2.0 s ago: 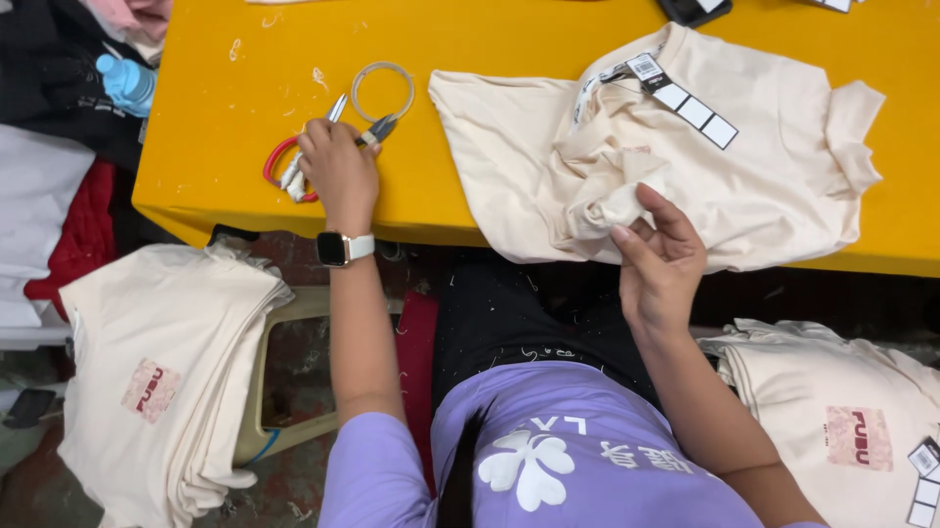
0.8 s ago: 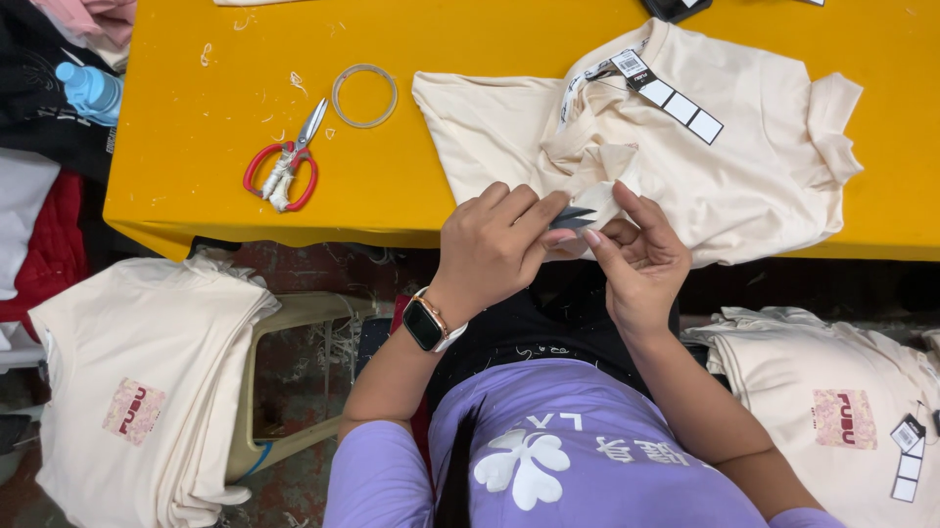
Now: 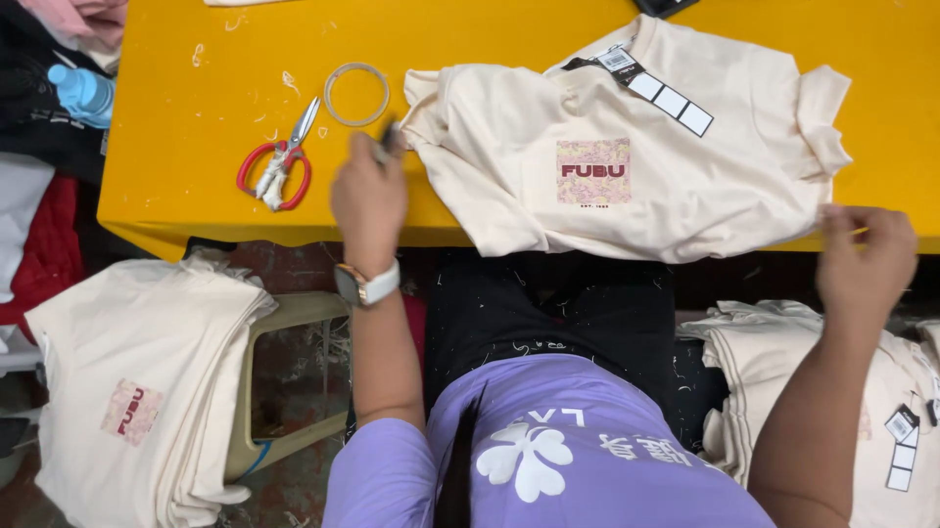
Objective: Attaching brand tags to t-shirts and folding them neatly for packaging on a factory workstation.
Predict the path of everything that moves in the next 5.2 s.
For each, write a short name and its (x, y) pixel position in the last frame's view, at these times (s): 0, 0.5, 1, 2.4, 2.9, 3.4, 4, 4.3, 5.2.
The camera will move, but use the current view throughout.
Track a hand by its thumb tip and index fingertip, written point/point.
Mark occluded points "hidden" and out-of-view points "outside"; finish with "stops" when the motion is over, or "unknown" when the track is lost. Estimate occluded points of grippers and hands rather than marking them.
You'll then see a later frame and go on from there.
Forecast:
cream FUBU t-shirt: (624, 154) (606, 198) (665, 115) (664, 102) (654, 103) (657, 106) stops
black thread snips: (388, 139) (127, 242) outside (527, 138) (523, 154) (537, 149) (517, 152) (516, 161) (514, 161)
left hand: (406, 139)/(382, 159) (214, 151)/(113, 192) outside (529, 144)/(517, 152) (527, 165)/(514, 151) (533, 164)/(525, 148) (521, 160)/(513, 158) (520, 166)/(508, 150) (520, 169)/(507, 152)

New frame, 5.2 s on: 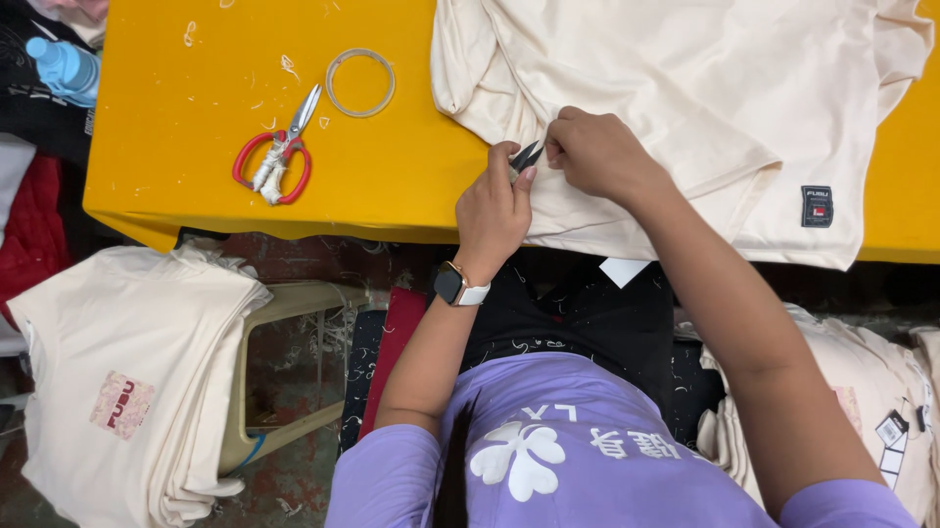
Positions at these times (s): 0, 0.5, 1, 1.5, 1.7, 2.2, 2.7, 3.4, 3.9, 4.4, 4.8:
cream FUBU t-shirt: (676, 110) (670, 115) (669, 116) (635, 138) (631, 140) (643, 115) (646, 101) (671, 102) (655, 148) (669, 160) (667, 157)
black thread snips: (523, 158) (546, 164) (574, 196) (343, 217) (361, 219) (328, 175) (338, 175) (401, 208) (408, 230) (422, 245) (392, 213)
left hand: (529, 168)/(516, 149) (546, 175)/(541, 165) (584, 233)/(572, 180) (368, 209)/(352, 213) (385, 215)/(371, 219) (328, 163)/(323, 139) (331, 159)/(319, 135) (420, 202)/(386, 157) (420, 229)/(427, 189) (452, 235)/(421, 220) (395, 202)/(377, 205)
right hand: (555, 159)/(561, 160) (565, 149)/(573, 151) (597, 199)/(601, 195) (843, 265)/(884, 259) (827, 254)/(855, 246) (905, 265)/(891, 243) (921, 271)/(904, 241) unknown

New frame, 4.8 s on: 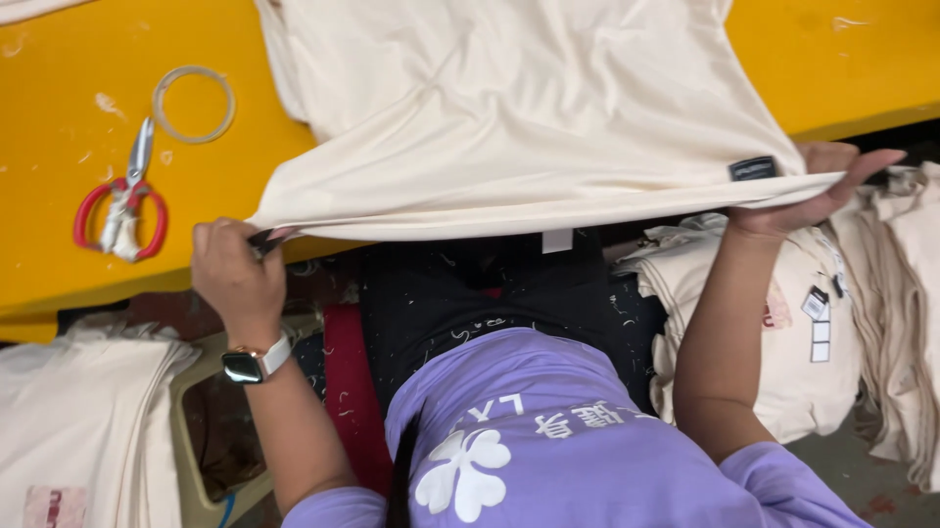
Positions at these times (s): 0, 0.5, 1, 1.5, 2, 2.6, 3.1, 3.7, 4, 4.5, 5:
cream FUBU t-shirt: (521, 110) (486, 105) (509, 62) (526, 43) (511, 52) (512, 58) (513, 62) stops
black thread snips: (264, 241) (185, 204) (189, 92) (284, 186) stops
red-handled scissors: (126, 198) (126, 198) (126, 198) (135, 184) (274, 220) (511, 243) (515, 239) (517, 237) (520, 239) (520, 232) (519, 231)
left hand: (271, 227)/(250, 236) (216, 181)/(188, 181) (201, 99)/(192, 85) (143, 215)/(115, 208) (306, 230)/(275, 204) (497, 280)/(507, 226) (502, 278)/(507, 239) (508, 276)/(512, 239) stops
right hand: (891, 161)/(828, 188) (705, 181)/(695, 142) (577, 182)/(648, 100) (567, 180)/(598, 148) (572, 188)/(594, 150) (556, 213)/(592, 151) (553, 213)/(589, 151) (558, 205)/(586, 153) (563, 203)/(585, 159) (552, 206)/(578, 156) (554, 203)/(577, 152)

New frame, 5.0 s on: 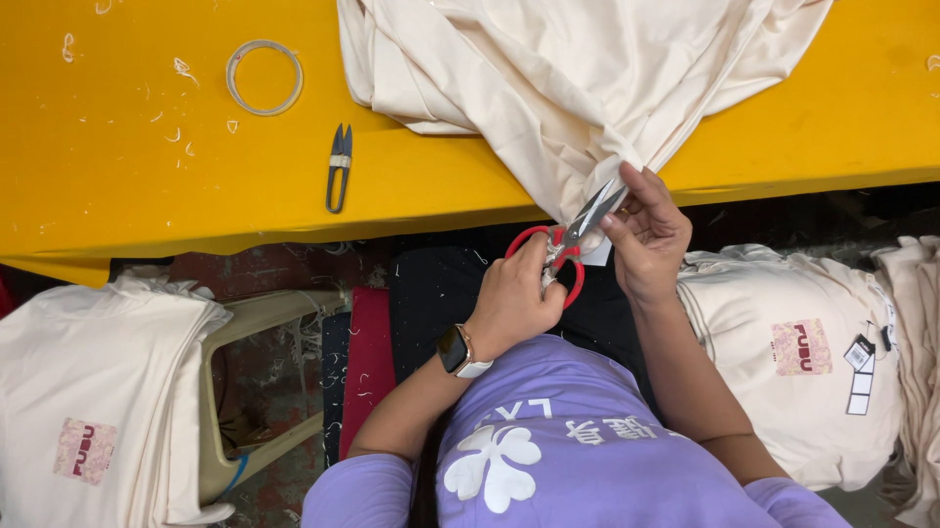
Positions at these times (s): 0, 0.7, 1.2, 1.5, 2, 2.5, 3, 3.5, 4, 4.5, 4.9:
cream FUBU t-shirt: (573, 73) (573, 70) (573, 73) (573, 70) (579, 126) (556, 108) stops
red-handled scissors: (564, 241) (522, 230) (554, 241) (541, 236) (210, 122) (207, 105) stops
left hand: (550, 287)/(553, 251) (516, 273)/(518, 238) (541, 280)/(548, 247) (531, 275)/(536, 241) (228, 140)/(207, 135) (224, 123)/(202, 114) (287, 151)/(282, 128) (369, 193)/(383, 150) (456, 162)/(458, 155) stops
right hand: (601, 216)/(634, 168) (597, 211)/(629, 159) (595, 213)/(635, 162) (591, 211)/(633, 156) (683, 338)/(626, 364) outside outside (806, 116)/(788, 127) outside outside outside

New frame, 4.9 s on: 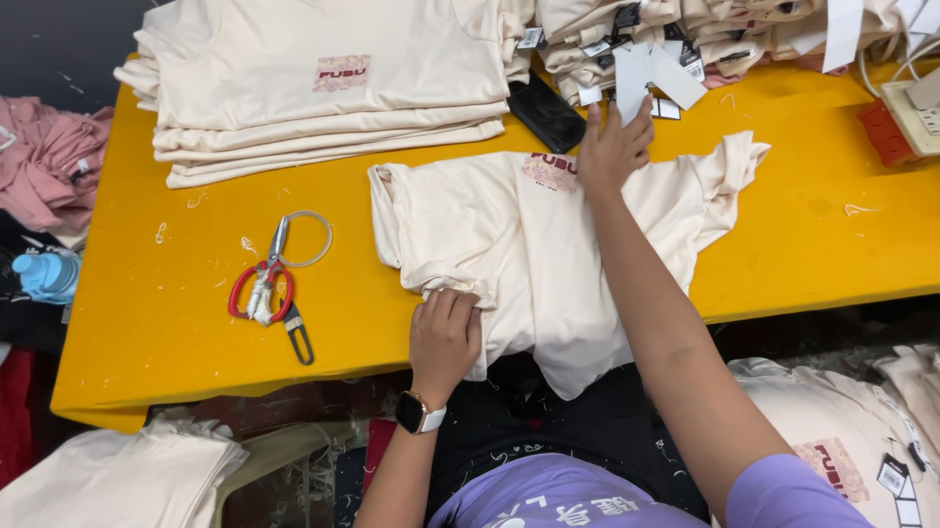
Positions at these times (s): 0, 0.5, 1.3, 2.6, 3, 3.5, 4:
cream FUBU t-shirt: (551, 257) (556, 252) (538, 265) (511, 255) (516, 252) (552, 264) (554, 267)
long white tag strip: (632, 81) (630, 76) (628, 100) stops
left hand: (476, 311)/(475, 304) (480, 308)/(478, 301) (514, 418)/(514, 413) (596, 284)/(597, 286) (544, 317)/(538, 302) (490, 373)/(498, 376) (512, 407)/(518, 392)
right hand: (593, 105)/(606, 104) (609, 112)/(610, 104) (675, 181)/(688, 180) (644, 281)/(652, 264) (651, 275)/(665, 256) (655, 428)/(627, 413) (511, 497)/(486, 454)

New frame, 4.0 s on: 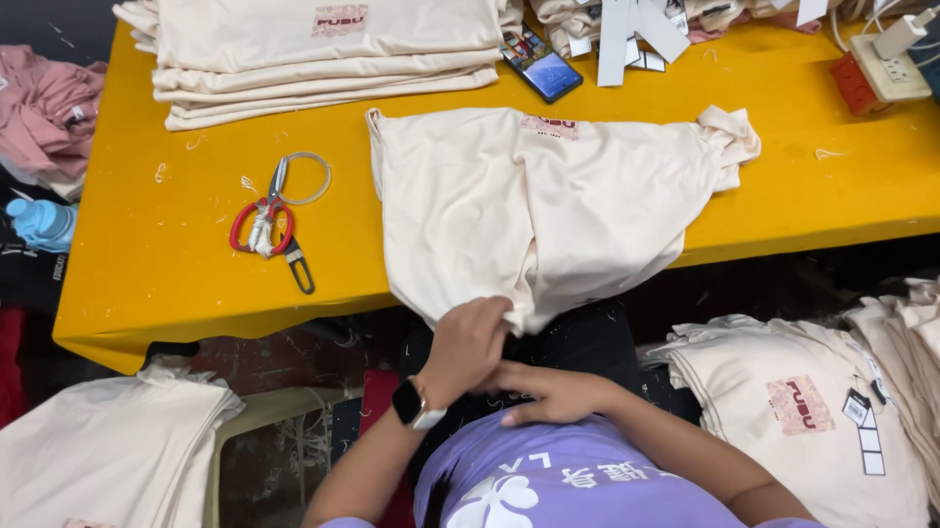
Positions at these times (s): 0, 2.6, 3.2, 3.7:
cream FUBU t-shirt: (543, 205) (547, 228) (538, 212) (550, 207)
left hand: (504, 327)/(510, 314) (181, 178)/(162, 160) (565, 258)/(572, 238) (667, 180)/(671, 161)

